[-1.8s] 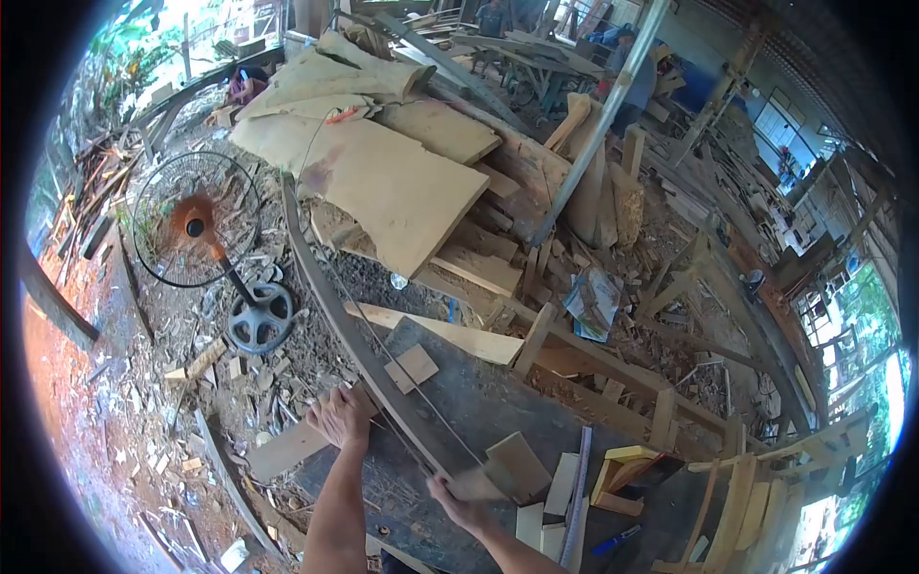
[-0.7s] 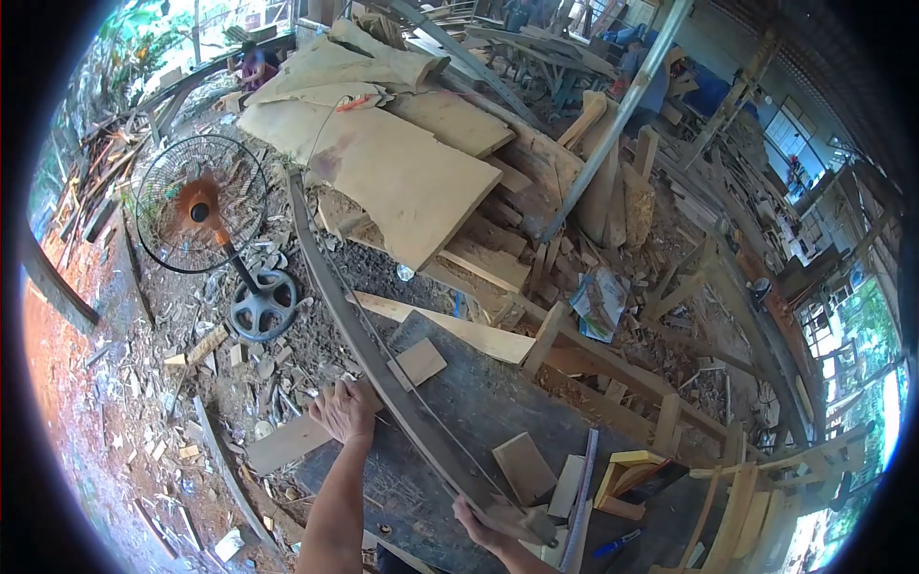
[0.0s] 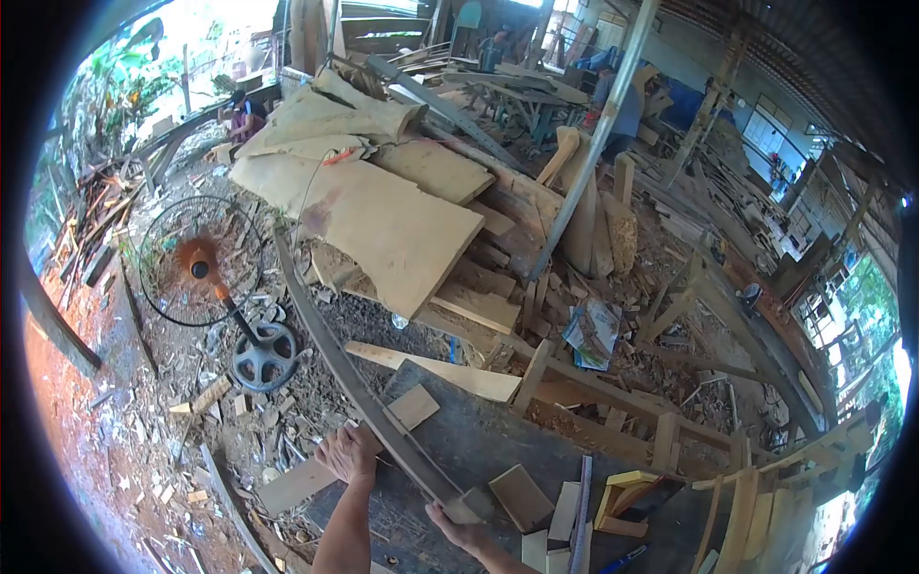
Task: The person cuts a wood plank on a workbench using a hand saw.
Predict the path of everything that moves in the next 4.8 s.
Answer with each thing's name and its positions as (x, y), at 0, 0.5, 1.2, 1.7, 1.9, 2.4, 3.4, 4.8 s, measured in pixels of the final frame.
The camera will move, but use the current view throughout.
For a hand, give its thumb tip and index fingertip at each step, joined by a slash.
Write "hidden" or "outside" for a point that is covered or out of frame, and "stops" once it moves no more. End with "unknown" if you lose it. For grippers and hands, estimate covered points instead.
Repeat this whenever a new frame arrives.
wooden frame bow saw: (359, 393) (343, 387) (389, 420) (374, 413) (357, 382) (351, 409) (361, 394) (369, 409)
right hand: (435, 515)/(436, 515) (430, 518)/(432, 514) (450, 536)/(457, 528) (440, 533)/(451, 521) (419, 508)/(428, 500) (453, 526)/(457, 537) (443, 517)/(446, 526) (446, 527)/(451, 535)

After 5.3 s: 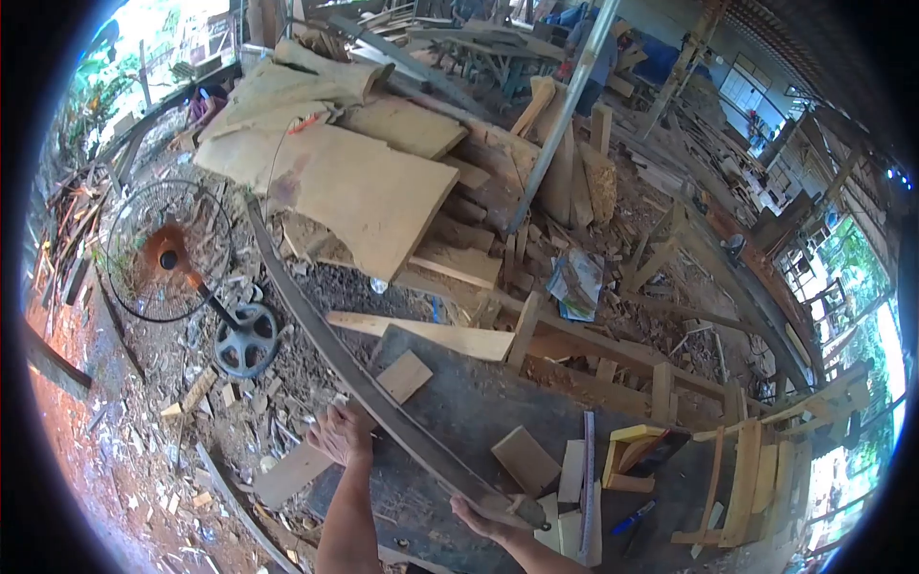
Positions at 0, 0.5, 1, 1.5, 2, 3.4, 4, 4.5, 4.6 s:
wooden frame bow saw: (358, 382) (359, 379) (357, 379) (365, 385) (374, 380) (368, 374) (376, 384) (374, 376) (390, 388)
right hand: (455, 503)/(456, 504) (449, 501)/(451, 500) (453, 496)/(454, 498) (455, 496)/(453, 501) (454, 494)/(456, 501) (421, 470)/(427, 479) (435, 481)/(439, 487) (433, 475)/(438, 482) (452, 490)/(456, 497)

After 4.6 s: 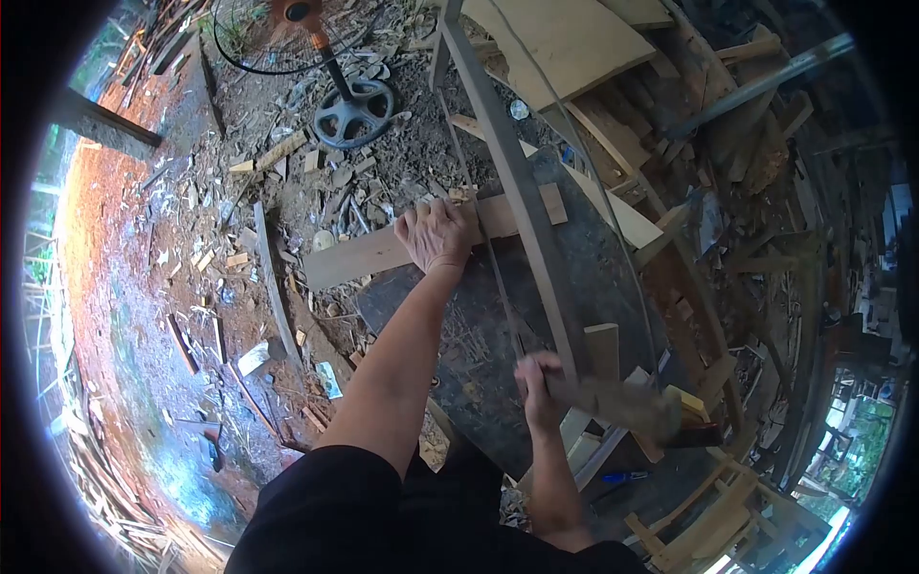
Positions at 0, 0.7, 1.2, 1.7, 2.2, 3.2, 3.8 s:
wooden frame bow saw: (526, 212) (512, 211) (513, 199) (477, 139) (467, 111) (474, 133) (508, 190)
right hand: (527, 357)/(525, 366) (526, 351)/(523, 360) (524, 337)/(521, 351) (531, 335)/(527, 332) (517, 305)/(512, 306) (538, 335)/(531, 342) (543, 372)/(536, 384)

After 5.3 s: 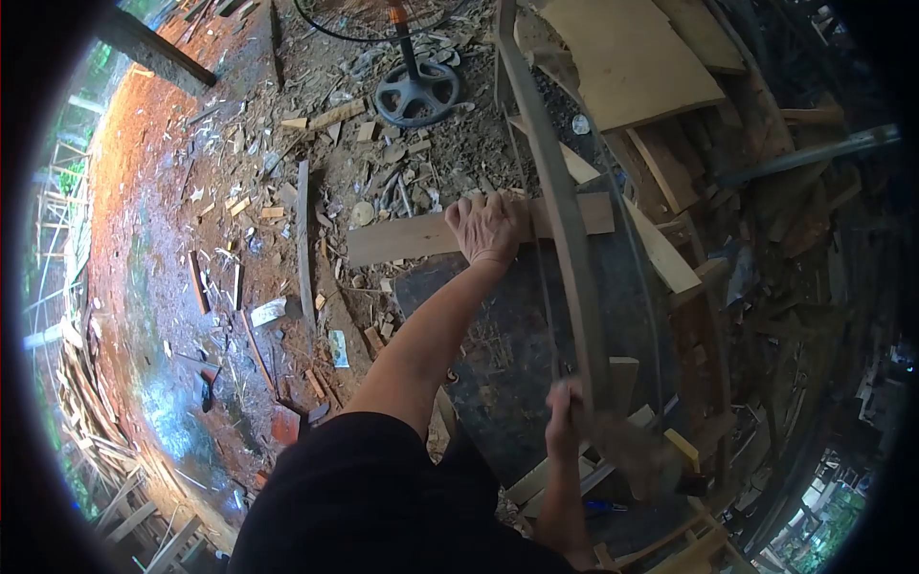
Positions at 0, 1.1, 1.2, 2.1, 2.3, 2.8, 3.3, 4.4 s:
left hand: (504, 196)/(497, 205) (515, 213)/(504, 212) (513, 212)/(504, 212) (510, 205)/(501, 210) (509, 203)/(500, 208) (508, 202)/(501, 208) stops

